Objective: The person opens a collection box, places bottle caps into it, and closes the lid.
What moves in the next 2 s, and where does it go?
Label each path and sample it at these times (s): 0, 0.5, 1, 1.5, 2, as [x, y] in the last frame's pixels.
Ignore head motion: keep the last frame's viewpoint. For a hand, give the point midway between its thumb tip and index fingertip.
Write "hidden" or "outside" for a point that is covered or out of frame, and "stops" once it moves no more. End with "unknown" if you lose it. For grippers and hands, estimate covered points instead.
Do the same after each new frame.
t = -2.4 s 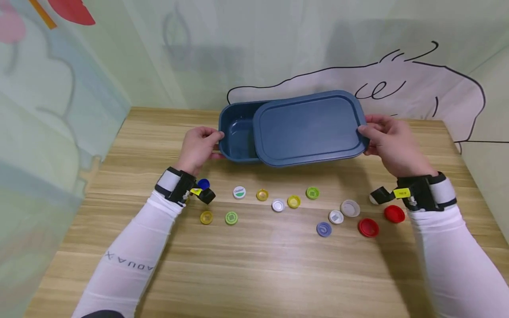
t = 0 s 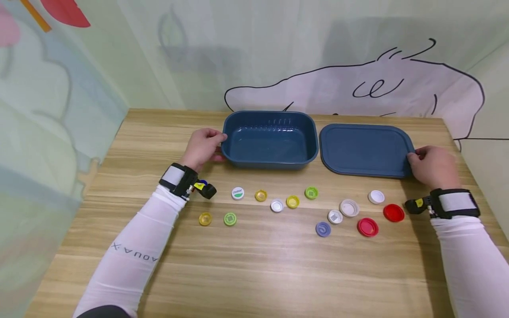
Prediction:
left hand: [231, 136] [230, 134] [219, 128] [208, 137] [206, 147]
right hand: [419, 155] [422, 155] [395, 156] [374, 190] [373, 197]

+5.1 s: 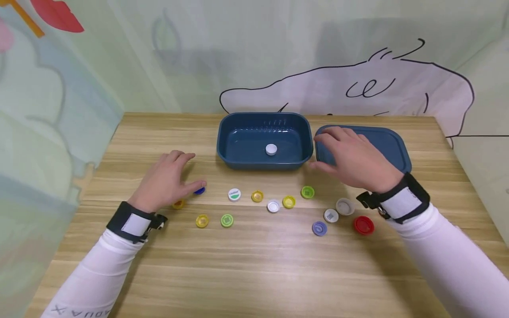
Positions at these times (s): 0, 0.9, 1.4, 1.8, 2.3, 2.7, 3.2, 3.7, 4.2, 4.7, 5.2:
blue bottle cap: [199, 189] [197, 184] [193, 171] [209, 149] [243, 138] [252, 138] [253, 145] stops
red bottle cap: [384, 211] [384, 211] [384, 211] [384, 211] [384, 211] [384, 211] [384, 211] [384, 211] [384, 211] [387, 207] [363, 170]
left hand: [205, 169] [208, 185] [205, 174] [220, 152] [253, 140] [261, 140] [261, 132] [237, 130] [211, 145] [207, 156] [207, 164]
right hand: [318, 154] [352, 170] [357, 178] unknown

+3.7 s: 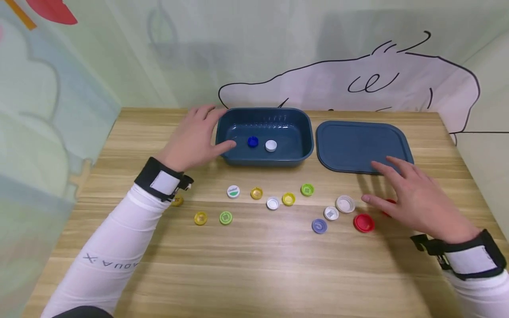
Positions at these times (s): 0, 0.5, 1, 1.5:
red bottle cap: [388, 208] [388, 208] [390, 207] [366, 170]
left hand: [236, 127] [209, 142] [205, 154] [205, 162]
right hand: [373, 183] [388, 204] [382, 208] [362, 176]

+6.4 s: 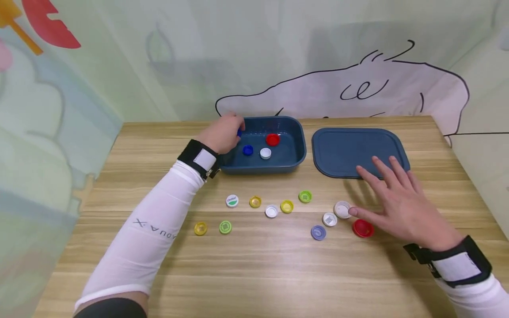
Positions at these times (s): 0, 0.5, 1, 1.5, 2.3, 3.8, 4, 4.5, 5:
golden yellow bottle cap: [176, 211] [176, 211] [176, 211] [176, 211] [177, 200] [260, 140] stops
left hand: [248, 135] [250, 135] [217, 150] [188, 196] [190, 202] [267, 132] [266, 132] [249, 144] [216, 182]

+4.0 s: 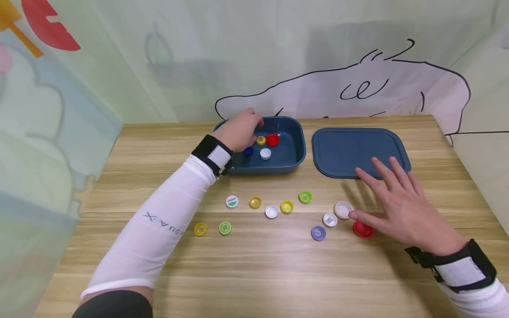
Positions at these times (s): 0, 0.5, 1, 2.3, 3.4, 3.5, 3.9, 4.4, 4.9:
golden yellow bottle cap: [200, 229] [200, 229] [200, 229] [193, 198] [233, 147] [234, 149] [236, 155] stops
left hand: [266, 133] [249, 145] [216, 183] [206, 202] [242, 149] [242, 150] [243, 145] [214, 153] [199, 168]

